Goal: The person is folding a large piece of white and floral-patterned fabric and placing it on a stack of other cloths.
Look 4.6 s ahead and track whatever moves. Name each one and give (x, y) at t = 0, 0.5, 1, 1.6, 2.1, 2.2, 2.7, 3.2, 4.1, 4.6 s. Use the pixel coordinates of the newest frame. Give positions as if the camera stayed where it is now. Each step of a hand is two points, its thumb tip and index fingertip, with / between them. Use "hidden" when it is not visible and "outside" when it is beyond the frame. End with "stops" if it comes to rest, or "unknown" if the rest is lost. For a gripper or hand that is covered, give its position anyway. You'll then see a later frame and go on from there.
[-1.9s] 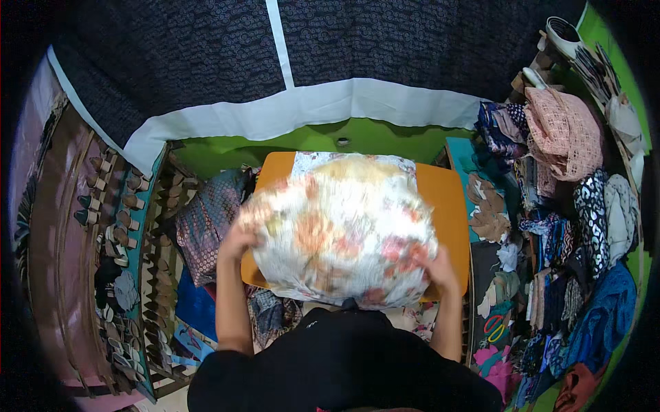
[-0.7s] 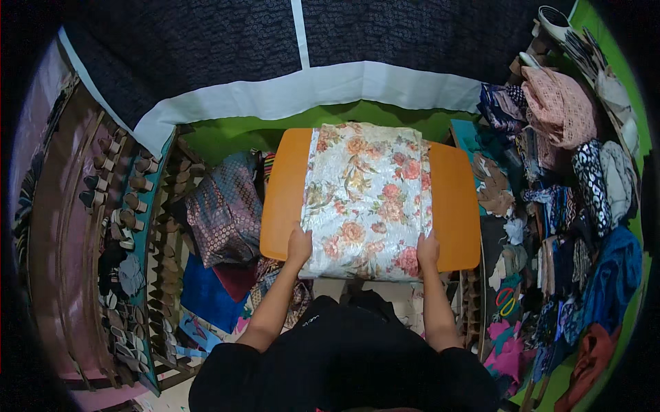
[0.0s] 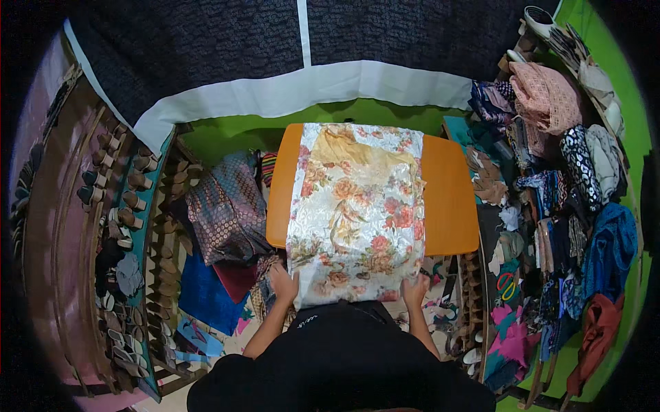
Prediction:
white floral fabric: (356, 214) (362, 189) (354, 193) (357, 199) (356, 257) (361, 243) (368, 159) (357, 192) (349, 212) (349, 188)
left hand: (296, 271)/(281, 259) (315, 197)/(300, 190) (316, 191)/(312, 196) (310, 244)/(308, 238) (282, 270)/(282, 244) (271, 246)/(269, 209) (308, 74)/(303, 75) (312, 195)/(297, 191) (295, 285)/(289, 279) (295, 256)/(287, 254)
right hand: (406, 277)/(417, 274) (411, 242)/(429, 241) (401, 209)/(414, 205) (409, 247)/(416, 239) (450, 273)/(455, 248) (468, 253)/(473, 228) (433, 75)/(434, 76) (407, 191)/(424, 184) (403, 275)/(411, 268) (411, 243)/(427, 238)

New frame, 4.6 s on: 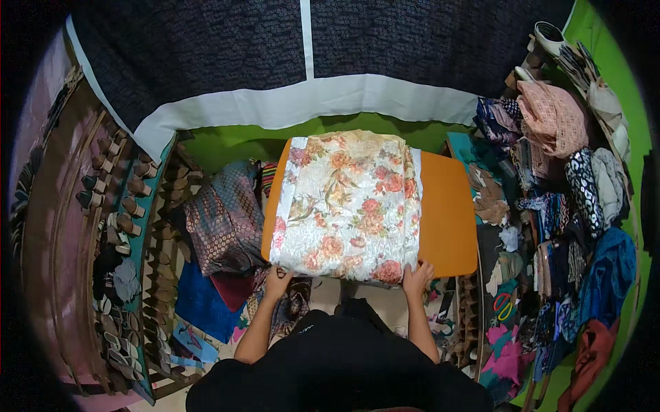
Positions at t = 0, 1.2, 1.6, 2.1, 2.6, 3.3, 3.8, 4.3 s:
white floral fabric: (348, 208) (348, 227) (351, 211) (349, 211) (349, 218) (355, 177) (351, 211) (353, 217)
left hand: (291, 274)/(283, 271) (293, 319)/(286, 315) (296, 248)/(284, 240) (308, 237)/(296, 229) (301, 257)/(292, 240) (304, 103)/(284, 103) (296, 201)/(290, 193) (292, 269)/(284, 256)
right hand: (408, 265)/(424, 260) (404, 291)/(416, 286) (406, 252)/(422, 246) (396, 249)/(405, 244) (398, 266)/(400, 261) (404, 118)/(419, 120) (401, 206)/(416, 197) (408, 274)/(422, 263)

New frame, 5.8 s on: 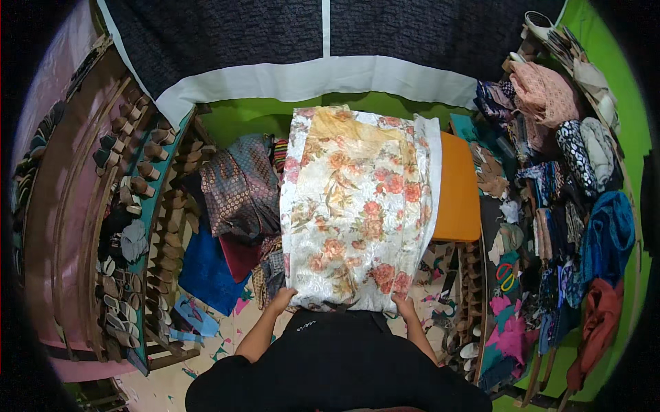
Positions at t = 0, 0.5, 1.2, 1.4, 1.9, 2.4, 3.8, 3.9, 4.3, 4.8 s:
white floral fabric: (356, 208) (360, 229) (362, 256) (369, 262) (375, 277) (379, 230) (369, 184) (359, 184) (375, 219) (388, 246)
left hand: (296, 290)/(295, 295) (294, 302)/(302, 300) (307, 328)/(317, 326) (293, 335)/(309, 337) (297, 368)/(300, 341) (263, 213)/(286, 204) (302, 247)/(291, 241) (302, 242)/(292, 235) (288, 276)/(282, 262) (271, 288)/(266, 268)
right hand: (393, 294)/(394, 292) (411, 311)/(403, 310) (416, 322)/(405, 325) (426, 321)/(411, 326) (428, 331)/(425, 318) (476, 232)/(458, 208) (426, 245)/(445, 247) (426, 244)/(434, 245) (445, 267)/(444, 260) (468, 289)/(466, 275)

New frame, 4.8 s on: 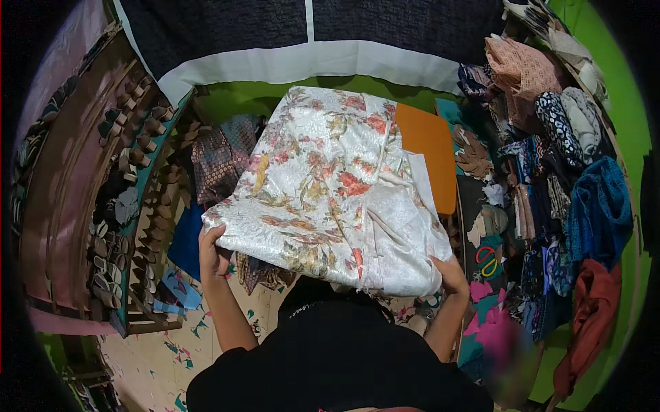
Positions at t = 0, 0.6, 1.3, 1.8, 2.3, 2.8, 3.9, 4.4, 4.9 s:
white floral fabric: (335, 196) (340, 101) (338, 117) (343, 121) (345, 162) (346, 166) (404, 171) (404, 177) (399, 184)
left hand: (221, 225)/(222, 210) (256, 59)/(265, 62) (276, 143)/(268, 146) (293, 140)/(295, 143) (286, 206)/(294, 206) (271, 204)/(280, 200) (386, 191)/(389, 176) (411, 177)/(413, 167) (451, 178)/(449, 175)
right hand: (429, 255)/(430, 243) (430, 74)/(418, 75) (386, 144)/(412, 148) (389, 153)/(391, 156) (399, 223)/(400, 225) (413, 220)/(408, 221) (406, 227)/(396, 224) (403, 228)/(402, 228) (396, 235)/(403, 236)

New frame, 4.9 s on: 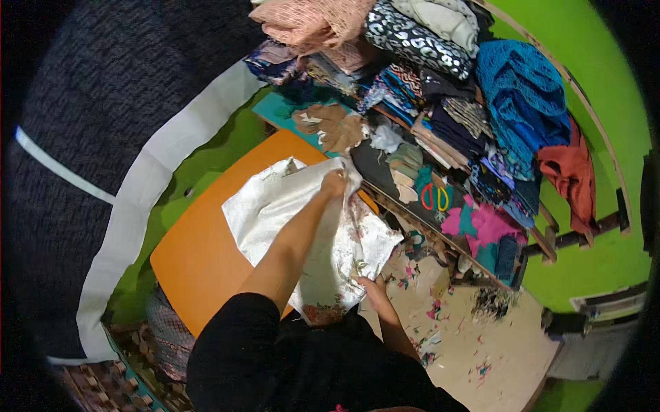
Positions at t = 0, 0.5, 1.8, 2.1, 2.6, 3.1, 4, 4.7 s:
white floral fabric: (315, 235) (310, 230) (299, 221) (288, 218) (284, 220) (287, 217) (303, 232) (286, 256)
left hand: (348, 179)/(343, 176) (263, 181)/(255, 179) (302, 230)/(307, 215) (250, 226)/(250, 208) (249, 232)/(254, 224) (277, 197)/(259, 176) (273, 220)/(278, 223) (259, 273)/(261, 249)
right hand: (359, 278)/(363, 268) (364, 276)/(366, 266) (322, 190)/(323, 183) (280, 190)/(292, 188) (292, 206)/(299, 186) (322, 207)/(338, 195) (325, 237)/(328, 234) (286, 253)/(279, 209)

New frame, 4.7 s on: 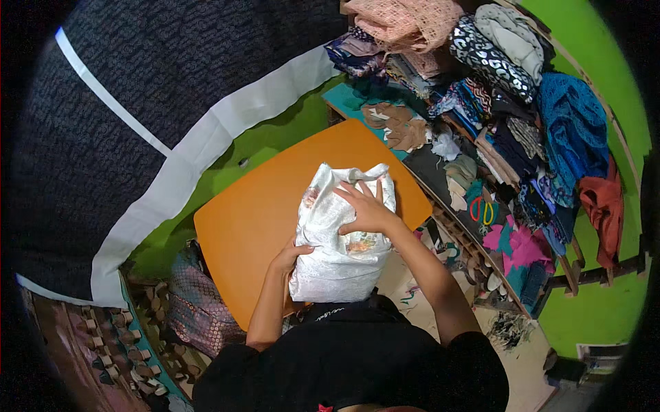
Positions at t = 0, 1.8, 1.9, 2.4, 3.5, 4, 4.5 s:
white floral fabric: (341, 237) (454, 274) (507, 280) (606, 266) (609, 184) (609, 188) (606, 179)
left hand: (313, 249)/(316, 227) (453, 254)/(448, 248) (519, 260)/(511, 251) (628, 235)/(621, 239) (610, 147)/(611, 150) (610, 152)/(609, 148) (615, 159)/(607, 137)
right hand: (343, 234)/(341, 191) (475, 294)/(471, 286) (520, 308)/(522, 295) (620, 293)/(612, 284) (624, 187)/(619, 178) (627, 191)/(621, 181) (614, 190)/(608, 183)

